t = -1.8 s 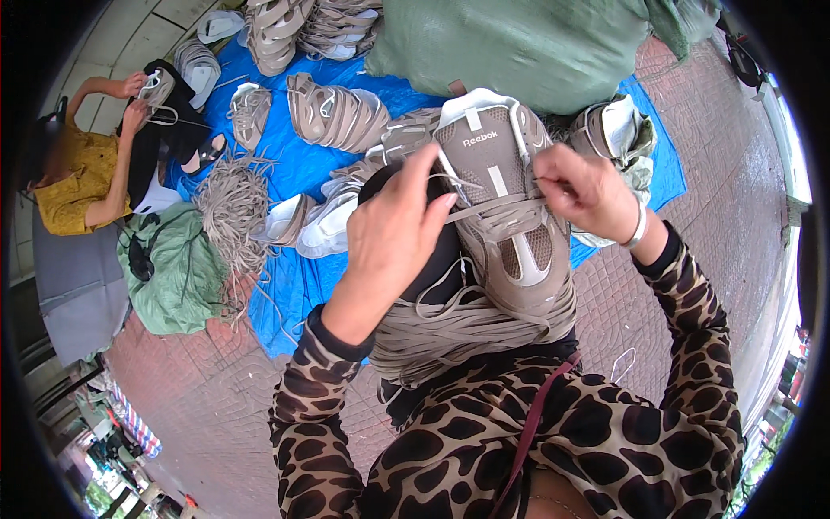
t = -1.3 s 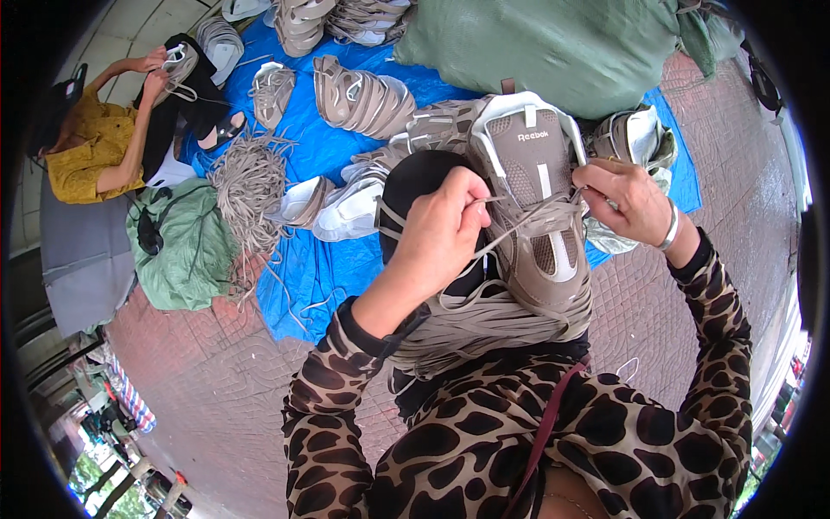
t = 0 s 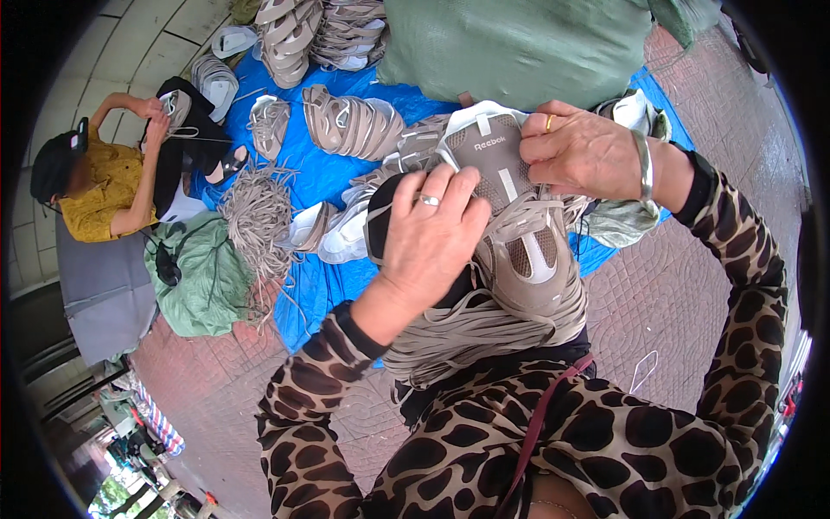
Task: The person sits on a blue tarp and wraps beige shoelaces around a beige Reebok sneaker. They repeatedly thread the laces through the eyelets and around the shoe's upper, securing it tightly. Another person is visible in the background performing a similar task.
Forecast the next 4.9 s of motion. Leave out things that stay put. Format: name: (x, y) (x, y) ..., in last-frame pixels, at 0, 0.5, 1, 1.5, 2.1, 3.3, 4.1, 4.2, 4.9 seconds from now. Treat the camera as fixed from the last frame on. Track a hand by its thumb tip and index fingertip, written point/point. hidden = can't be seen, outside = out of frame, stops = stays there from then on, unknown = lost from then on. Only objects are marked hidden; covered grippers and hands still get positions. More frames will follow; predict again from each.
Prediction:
beige Reebok sneaker upper: (511, 214) (507, 211) (502, 206) (492, 203) (492, 203) (492, 220) (500, 208) stops
beige flat shoelace: (516, 218) (510, 216) (506, 222) (485, 204) (438, 182) (494, 217) (503, 183) (502, 171) (489, 157)
left hand: (476, 220)/(473, 210) (471, 208)/(462, 210) (480, 213)/(475, 207) (444, 107)/(444, 104) (294, 9)/(318, 10) (458, 217)/(449, 215) (475, 224)/(466, 219) (482, 231)/(472, 225) (486, 203)/(482, 191)
right hand: (557, 194)/(553, 179) (517, 167)/(521, 167) (465, 145)/(466, 145) (445, 101)/(441, 108) (427, 61)/(418, 74) (463, 98)/(464, 121) (491, 81)/(492, 104) (486, 79)/(487, 102) outside

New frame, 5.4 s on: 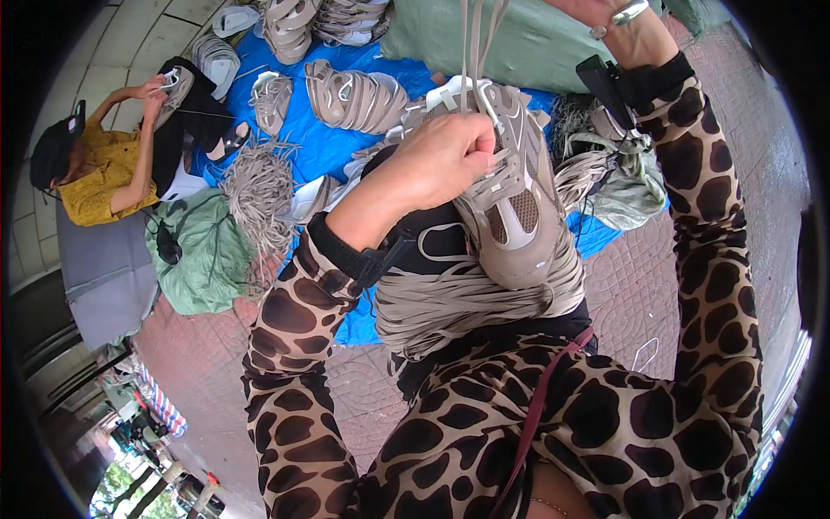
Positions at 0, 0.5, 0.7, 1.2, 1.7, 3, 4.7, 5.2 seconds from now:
beige flat shoelace: (493, 169) (489, 153) (494, 164) (489, 130) (472, 161) (496, 175) (494, 183) (494, 183)
left hand: (489, 160)/(477, 157) (497, 194)/(481, 193) (471, 140)/(462, 143) (506, 205)/(513, 170) (439, 109)/(434, 96) (265, 291)/(267, 286) (446, 193)/(444, 187) (444, 198)/(443, 195)
right hand: outside outside outside outside outside (768, 114)/(764, 103) (540, 141)/(547, 147) (535, 142)/(537, 137)

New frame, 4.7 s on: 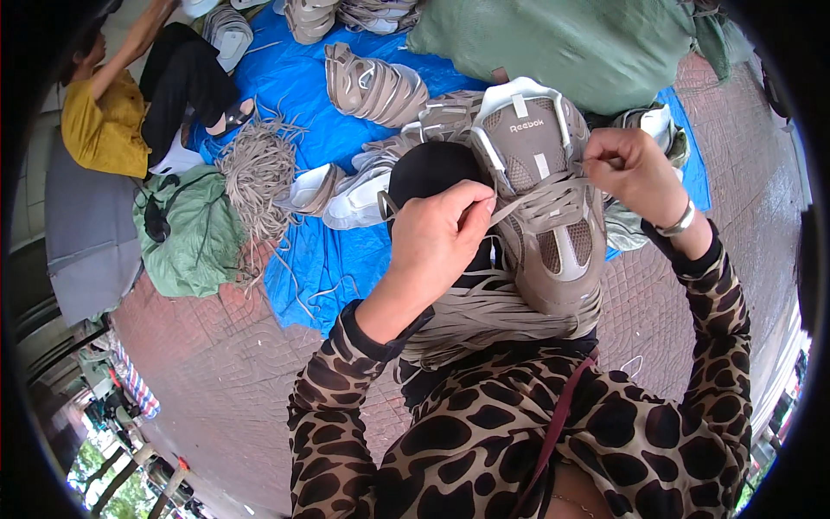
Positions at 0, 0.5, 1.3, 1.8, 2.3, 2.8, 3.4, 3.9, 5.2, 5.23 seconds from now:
beige Reebok sneaker upper: (542, 197) (544, 198) (548, 199) (554, 201) (552, 183) (552, 183) (549, 189) (551, 193) stops
beige flat shoelace: (539, 202) (541, 203) (546, 199) (547, 207) (548, 190) (527, 178) (543, 184) (546, 184) (552, 190) (553, 190)
left hand: (490, 205)/(486, 198) (486, 210)/(484, 206) (502, 188)/(499, 191) (504, 201)/(493, 200) (472, 88)/(473, 95) outside (518, 181)/(512, 171) (500, 177)/(497, 166) (511, 187)/(504, 186) (516, 189)/(508, 188)
right hand: (589, 168)/(595, 175) (586, 169)/(589, 164) (591, 161)/(599, 164) (583, 187)/(587, 178) (478, 20)/(474, 34) outside outside outside outside outside

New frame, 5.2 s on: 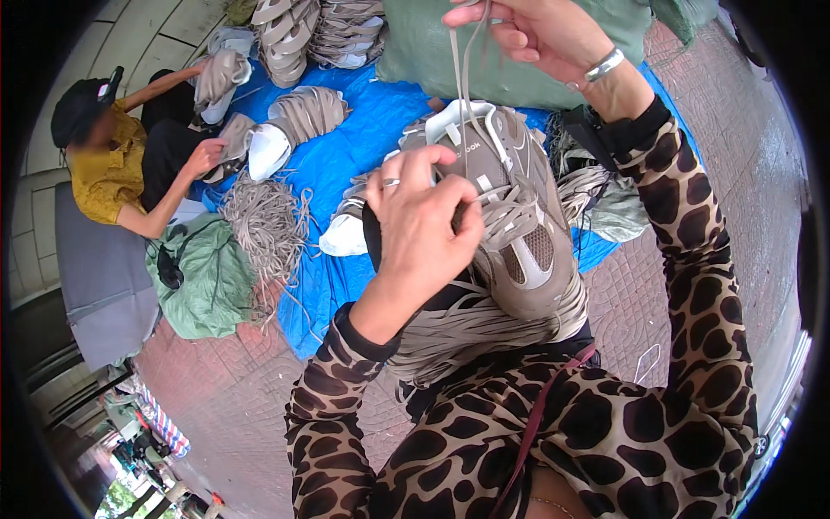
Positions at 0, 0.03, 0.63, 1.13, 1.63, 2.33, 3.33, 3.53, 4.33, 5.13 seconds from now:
beige flat shoelace: (499, 208) (500, 208) (490, 210) (441, 136) (491, 201) (494, 199) (487, 238) (491, 216) (488, 213) (483, 217)
left hand: (468, 210)/(459, 211) (472, 211)/(464, 212) (446, 224)/(439, 213) (524, 224)/(520, 211) (467, 207)/(463, 167) (490, 151)/(511, 166) (459, 152)/(429, 88) (475, 175)/(459, 159) (479, 207)/(472, 202) (463, 201)/(459, 193)
right hand: outside outside outside/(400, 11) outside/(403, 4) outside (593, 28)/(590, 46) (456, 198)/(474, 201) (487, 172)/(505, 183) (507, 202)/(492, 196) (506, 201)/(492, 191)

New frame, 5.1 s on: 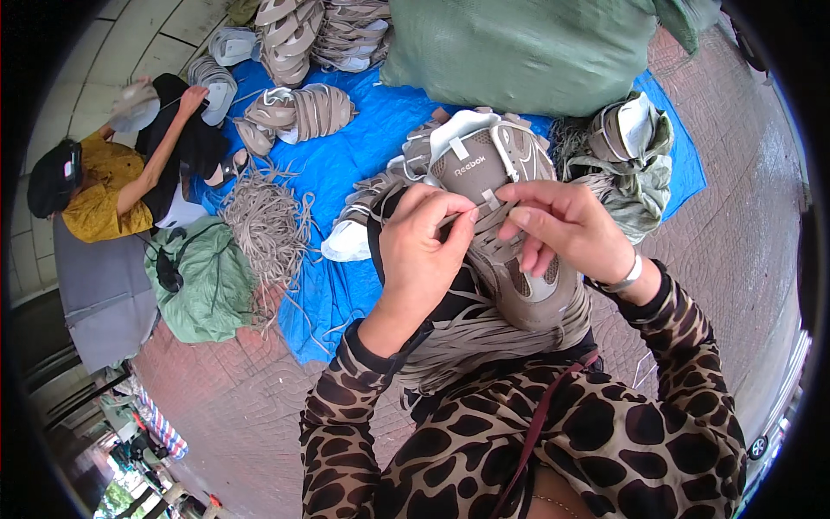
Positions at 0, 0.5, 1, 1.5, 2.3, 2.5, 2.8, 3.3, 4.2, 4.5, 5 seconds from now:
beige Reebok sneaker upper: (503, 221) (503, 221) (512, 225) (518, 230) (500, 228) (511, 223) (513, 226) (512, 222) (514, 230) stops
beige flat shoelace: (493, 231) (491, 237) (499, 233) (507, 231) (490, 211) (506, 209) (506, 223) (515, 213) (507, 223) stops
left hand: (473, 214)/(469, 207) (460, 211)/(455, 209) (471, 202)/(463, 199) (492, 201)/(480, 204) (456, 117)/(454, 109) (480, 108)/(476, 110) (528, 135)/(484, 132) (346, 133)/(376, 164) (480, 203)/(464, 180) (485, 203)/(472, 183) (474, 199)/(465, 212)
right hand: (517, 216)/(502, 204) (524, 200)/(497, 199) (538, 209)/(515, 190) (513, 195)/(508, 178) (710, 170)/(706, 149) (737, 202)/(733, 195) (648, 196)/(648, 181) (552, 255)/(541, 247) (539, 169)/(531, 160) (534, 174)/(521, 166) (524, 194)/(525, 189)

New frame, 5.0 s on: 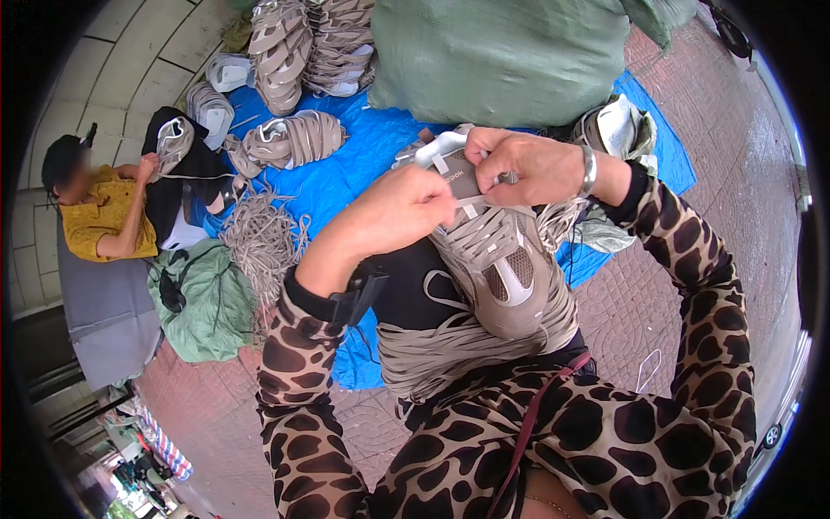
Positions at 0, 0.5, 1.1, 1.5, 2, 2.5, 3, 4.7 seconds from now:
beige flat shoelace: (482, 231) (465, 224) (450, 250) (489, 222) (484, 229) (480, 234) (478, 235) (485, 226)
left hand: (446, 206)/(439, 220) (252, 313)/(255, 332) (259, 335)/(268, 354) (526, 274)/(516, 282) (496, 263)/(480, 260) (455, 215)/(446, 203) (450, 214)/(444, 203) (216, 368)/(225, 375)
right hand: (496, 199)/(497, 194) (482, 194)/(475, 177) (676, 123)/(553, 55) (541, 247)/(532, 236) (496, 244)/(499, 249) (483, 191)/(492, 185) (472, 193)/(475, 188) (663, 162)/(650, 148)

